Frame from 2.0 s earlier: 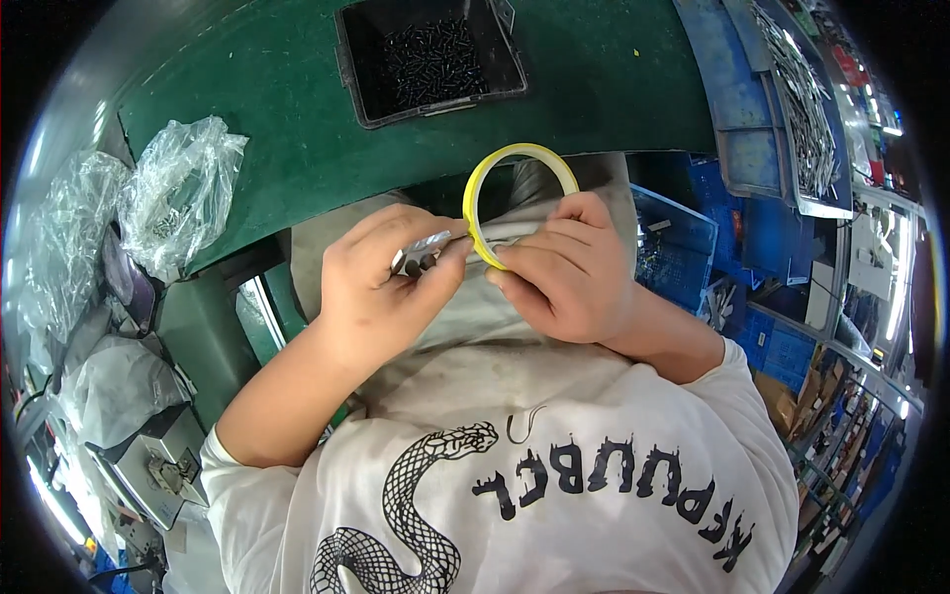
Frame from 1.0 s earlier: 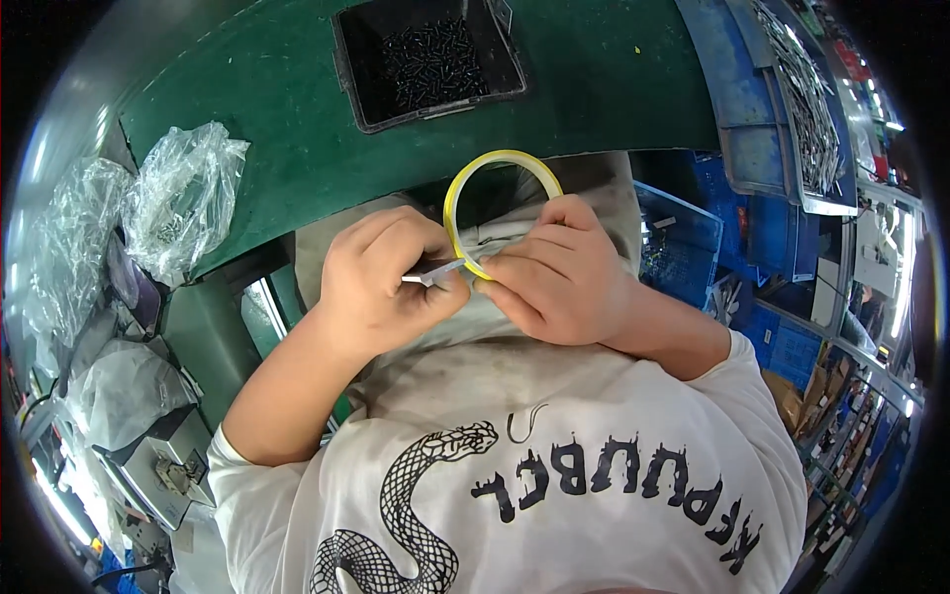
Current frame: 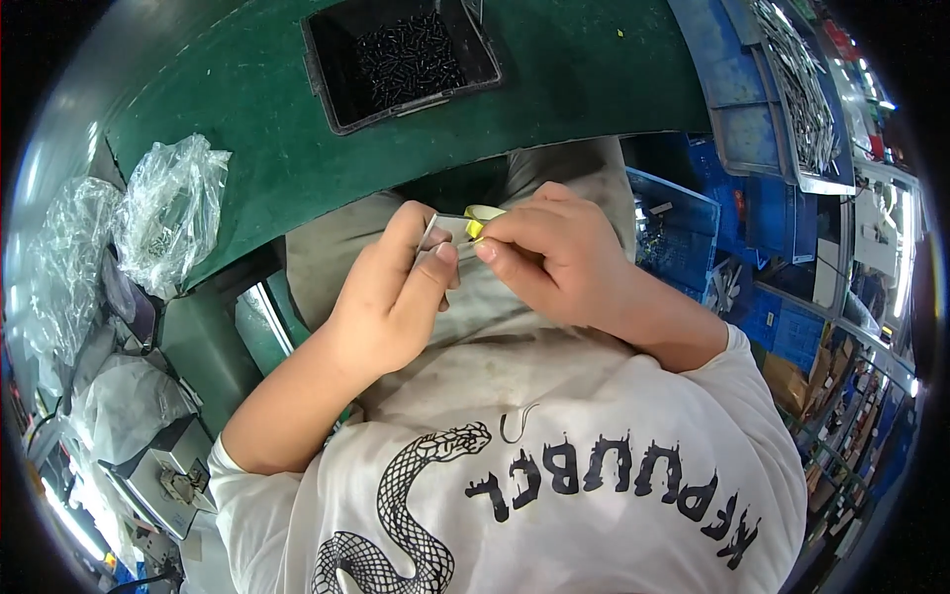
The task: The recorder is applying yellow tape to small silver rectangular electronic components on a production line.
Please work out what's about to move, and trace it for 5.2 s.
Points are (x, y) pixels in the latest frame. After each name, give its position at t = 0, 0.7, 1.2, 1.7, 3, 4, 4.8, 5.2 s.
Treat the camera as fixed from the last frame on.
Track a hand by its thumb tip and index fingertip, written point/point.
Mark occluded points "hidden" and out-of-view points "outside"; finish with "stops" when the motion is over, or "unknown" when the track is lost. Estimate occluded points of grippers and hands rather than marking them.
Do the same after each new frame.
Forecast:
yellow tape roll: (496, 223) (498, 217) (500, 218) (518, 230) (508, 199) (505, 201) (512, 196) (513, 195)
silver metal strip: (425, 238) (439, 240) (442, 241) (446, 242) (410, 238) (410, 219) (412, 244) (411, 250)
left hand: (449, 253)/(442, 248) (452, 256)/(440, 250) (454, 258)/(440, 249) (457, 262)/(441, 195) (411, 210)/(412, 183) (421, 224)/(412, 200) (406, 207)/(420, 199) (404, 206)/(419, 199)
right hand: (485, 255)/(489, 246) (486, 246)/(490, 239) (488, 245)/(492, 239) (486, 239)/(479, 205) (504, 237)/(470, 199) (501, 242)/(464, 201) (510, 232)/(468, 192) (511, 233)/(465, 195)

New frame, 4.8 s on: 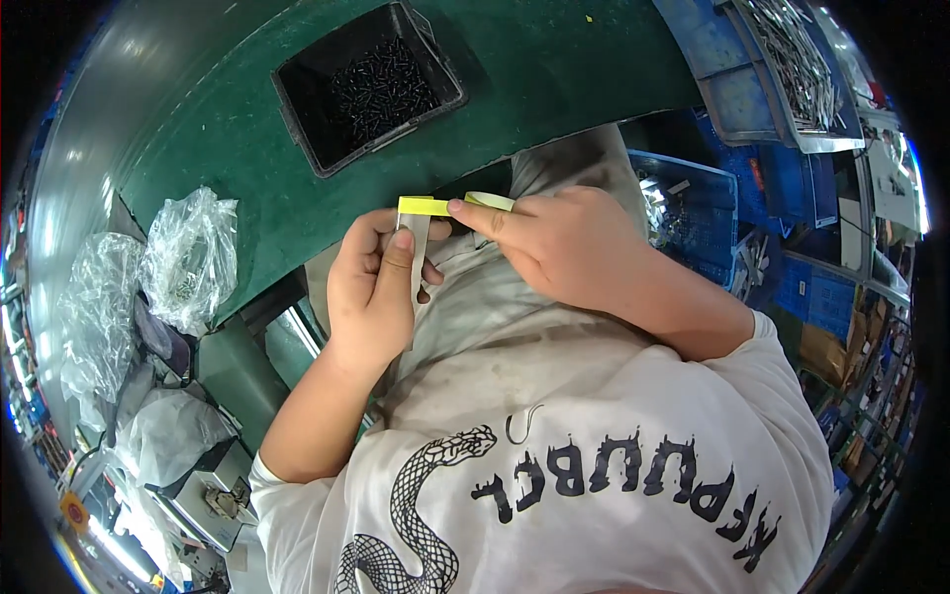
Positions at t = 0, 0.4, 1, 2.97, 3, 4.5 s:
yellow tape roll: (500, 206) (502, 205) (540, 166) (517, 70) stops
silver metal strip: (414, 264) (414, 270) (453, 271) (484, 284) (489, 281) hidden
left hand: (402, 231)/(416, 221) (401, 230)/(416, 221) (453, 206)/(455, 221) (489, 202)/(502, 175) (499, 204)/(518, 173) (461, 261)/(456, 249)
right hand: (509, 240)/(460, 207) (511, 240)/(459, 210) (547, 223)/(511, 202) (496, 309)/(481, 276) (498, 312)/(481, 274) (747, 121)/(741, 97)

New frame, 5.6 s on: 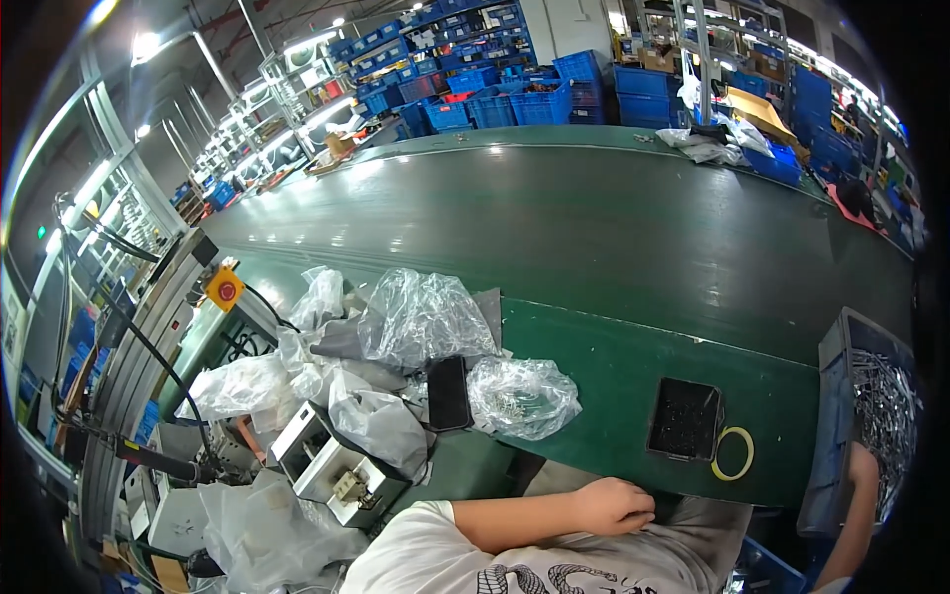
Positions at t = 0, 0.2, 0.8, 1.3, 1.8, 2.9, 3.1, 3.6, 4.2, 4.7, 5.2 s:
yellow tape roll: (732, 453) (732, 453) (732, 453) (732, 453) (732, 453) (709, 497) (695, 521) (687, 519) (679, 522) (676, 519) (682, 509)
silver metal strip: hidden hidden hidden (848, 450) (858, 410) (636, 506) (641, 510) (645, 512) (642, 511) (636, 519) (629, 512)
left hand: (645, 520)/(641, 515) (644, 527)/(641, 520) (634, 519)/(634, 515) (632, 518)/(631, 513) (635, 529)/(643, 517) (649, 496)/(649, 501) (652, 503)/(652, 510) (651, 510)/(652, 516) stops
right hand: (844, 436)/(848, 449) (841, 422)/(847, 425) (838, 459)/(836, 463) (852, 420)/(848, 438) (837, 453)/(834, 458) (707, 524)/(713, 521) (695, 547)/(701, 543) (685, 548)/(695, 541) (677, 550)/(688, 543) (670, 552)/(680, 544) (671, 534)/(678, 521)

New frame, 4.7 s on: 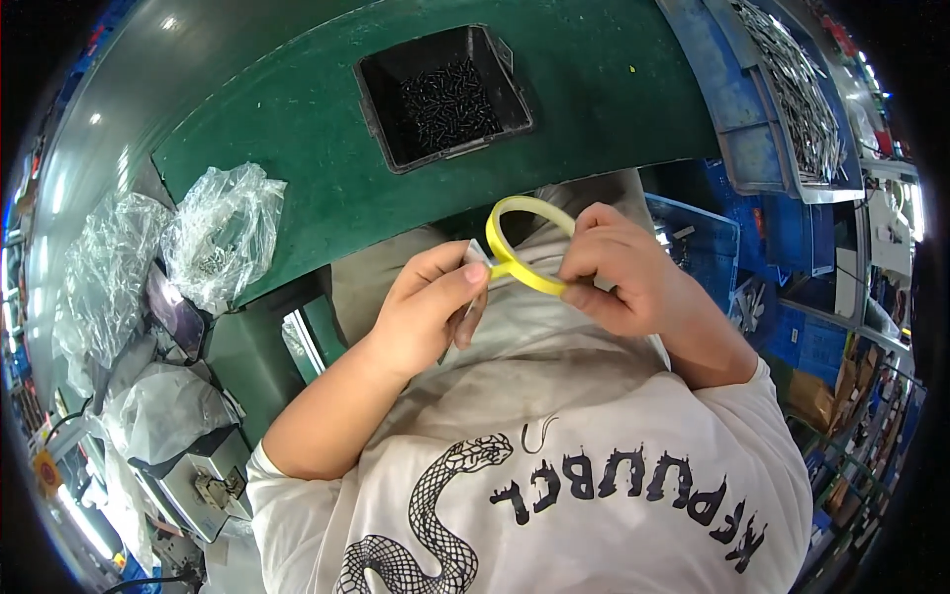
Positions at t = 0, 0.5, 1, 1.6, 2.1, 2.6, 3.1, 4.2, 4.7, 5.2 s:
yellow tape roll: (537, 247) (535, 228) (538, 225) (524, 227) (534, 223) (534, 223) (554, 216) (562, 64) (571, 82) (571, 82)
silver metal strip: (471, 282) (455, 276) (457, 267) (460, 261) (462, 264) (474, 282) (468, 303) (489, 157) (538, 222) (545, 282)
left hand: (478, 258)/(481, 291) (490, 263)/(506, 270) (478, 249)/(492, 248) (474, 261)/(466, 236) (469, 250)/(484, 238) (473, 262)/(488, 259) (493, 260)/(495, 274) (473, 64)/(475, 92) (514, 140)/(526, 156) (594, 208)/(569, 237)
right hand: (564, 299)/(573, 282) (546, 271)/(543, 249) (538, 257)/(534, 235) (529, 266)/(522, 243) (531, 261)/(526, 233) (528, 266)/(525, 237) (555, 281)/(527, 264) (530, 90)/(525, 83) (546, 244)/(535, 195) (539, 335)/(526, 318)

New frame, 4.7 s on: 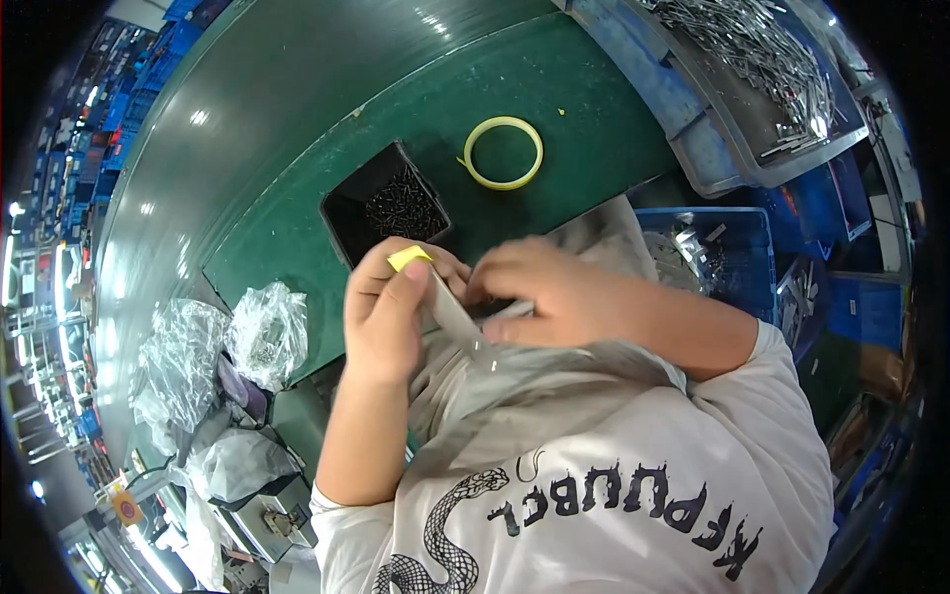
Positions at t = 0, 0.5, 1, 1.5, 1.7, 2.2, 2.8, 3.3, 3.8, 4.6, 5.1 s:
yellow tape roll: (503, 153) (503, 153) (503, 153) (503, 153) (503, 153) (503, 153) (503, 153) (498, 156) (512, 279) (503, 295) (496, 305)
silver metal strip: (451, 315) (487, 352) hidden hidden hidden hidden hidden hidden hidden hidden hidden
silver metal strip: hidden hidden hidden hidden hidden hidden (584, 177) (431, 321) (452, 323) (461, 325) (453, 331)
left hand: (415, 259)/(434, 264) (474, 302)/(500, 312) (500, 343)/(503, 306) (482, 328)/(484, 315) (482, 331)/(482, 323) (480, 329)/(479, 322) (479, 341)/(484, 311) (418, 305)/(443, 302) (454, 311)/(466, 319) (468, 327)/(470, 341) (466, 323)/(479, 333)
right hand: (492, 318)/(476, 279) (502, 393)/(500, 377) (669, 303)/(680, 290) (686, 79)/(692, 76) (658, 97)/(655, 110) (692, 100)/(694, 101) (601, 252)/(607, 251) (494, 188)/(493, 169) (539, 304)/(539, 297) (527, 332)/(537, 309) (523, 339)/(528, 320)

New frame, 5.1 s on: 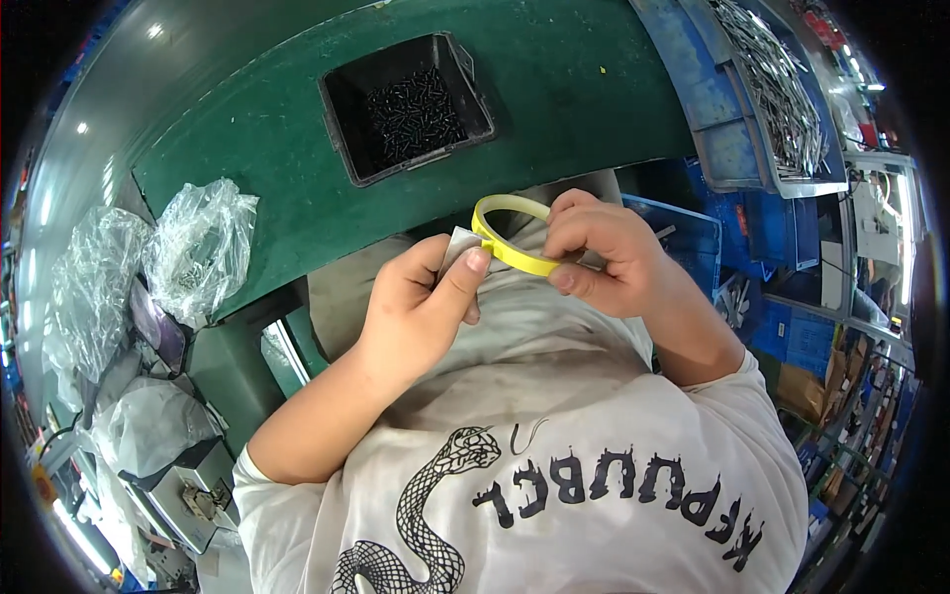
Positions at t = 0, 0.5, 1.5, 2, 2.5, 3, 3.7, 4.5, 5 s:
yellow tape roll: (522, 236) (516, 234) (523, 228) (525, 222) (525, 218) (560, 108) (530, 99) (555, 106) (555, 106)
silver metal strip: (456, 261) (445, 303) (446, 251) (434, 267) (443, 282) (469, 217) (456, 163) (544, 267) hidden
left hand: (479, 253)/(485, 269) (463, 270)/(459, 284) (462, 255)/(434, 232) (430, 238)/(447, 227) (430, 237)/(449, 237) (462, 126)/(470, 146) (439, 76)/(440, 95) (569, 286)/(586, 216) (420, 277)/(423, 255)
right hand: (548, 281)/(555, 259) (531, 276)/(532, 251) (534, 278)/(526, 248) (535, 269)/(527, 237) (535, 266)/(520, 238) (551, 173)/(511, 142) (528, 149)/(501, 128) (575, 303)/(562, 287) (780, 230)/(797, 218)

